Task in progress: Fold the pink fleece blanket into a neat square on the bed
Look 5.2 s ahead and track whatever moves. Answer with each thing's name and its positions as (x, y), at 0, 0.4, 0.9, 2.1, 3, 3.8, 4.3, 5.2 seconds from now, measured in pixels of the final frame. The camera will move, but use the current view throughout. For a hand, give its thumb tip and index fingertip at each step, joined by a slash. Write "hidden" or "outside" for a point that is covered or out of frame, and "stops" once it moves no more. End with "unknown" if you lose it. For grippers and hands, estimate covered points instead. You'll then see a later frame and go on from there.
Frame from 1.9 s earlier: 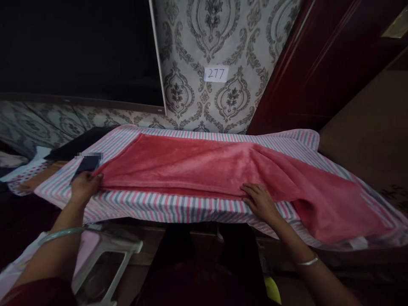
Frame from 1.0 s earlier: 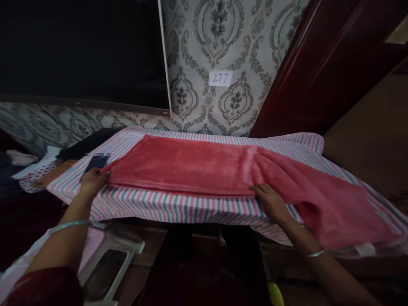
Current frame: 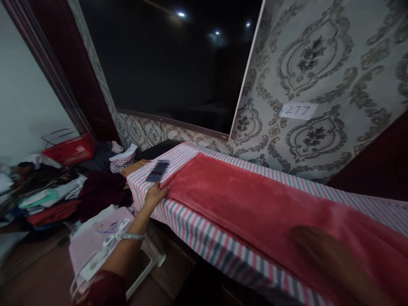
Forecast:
pink fleece blanket: (293, 221) (271, 212) (256, 197) (238, 198) (229, 196) (288, 222) (281, 218) (283, 216)
left hand: (167, 187)/(164, 189) (167, 190)/(163, 191) (156, 185)/(151, 181) (169, 188)/(165, 191) (157, 176)/(154, 172) (183, 178)/(183, 171) unknown
right hand: (291, 232)/(279, 227) (231, 176)/(227, 173) (214, 168)/(214, 164) (210, 161)/(212, 161) (206, 157)/(206, 155) (235, 201)/(231, 189) (353, 291)/(341, 267) outside/(354, 288)

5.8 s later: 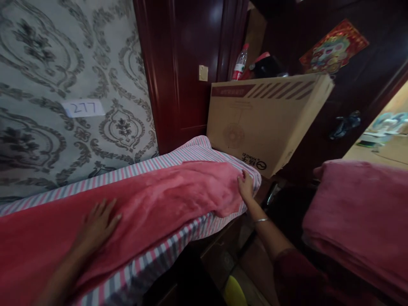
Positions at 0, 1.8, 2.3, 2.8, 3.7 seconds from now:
pink fleece blanket: (124, 217) (123, 215) (115, 226) (103, 238) (96, 252)
left hand: (116, 215)/(112, 204) (119, 218)/(118, 206) (117, 216)/(115, 205) (99, 231)/(117, 217) (85, 297)/(85, 295)

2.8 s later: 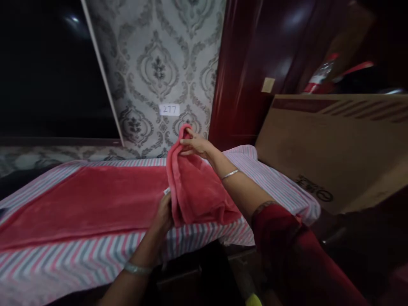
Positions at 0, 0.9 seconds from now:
pink fleece blanket: (175, 196) (169, 202)
left hand: (175, 190)/(182, 186) (159, 226)/(161, 224)
right hand: (180, 143)/(179, 134) (170, 231)/(159, 232)

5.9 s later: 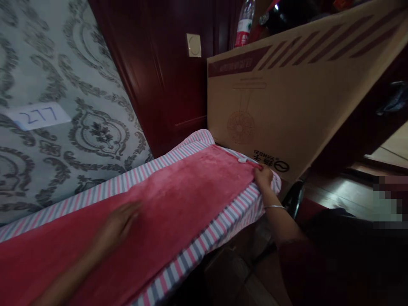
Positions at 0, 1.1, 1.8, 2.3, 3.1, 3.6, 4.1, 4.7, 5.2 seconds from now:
pink fleece blanket: (105, 251) (147, 219) (161, 212) (163, 208) (187, 199) (193, 198) (202, 192) (172, 206) (98, 255)
left hand: (139, 204)/(144, 199) (165, 169)/(161, 175) (174, 164)/(169, 165) (173, 160)/(171, 162) (205, 143)/(203, 144) (212, 143)/(207, 147) unknown

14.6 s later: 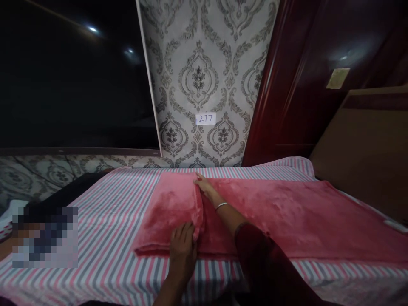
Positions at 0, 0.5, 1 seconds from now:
pink fleece blanket: (255, 212) (262, 214) (263, 216)
left hand: (190, 236)/(195, 226) (209, 242)/(217, 235) (213, 244)/(221, 234)
right hand: (193, 182)/(193, 175) (213, 187)/(212, 177) (214, 186)/(212, 179)

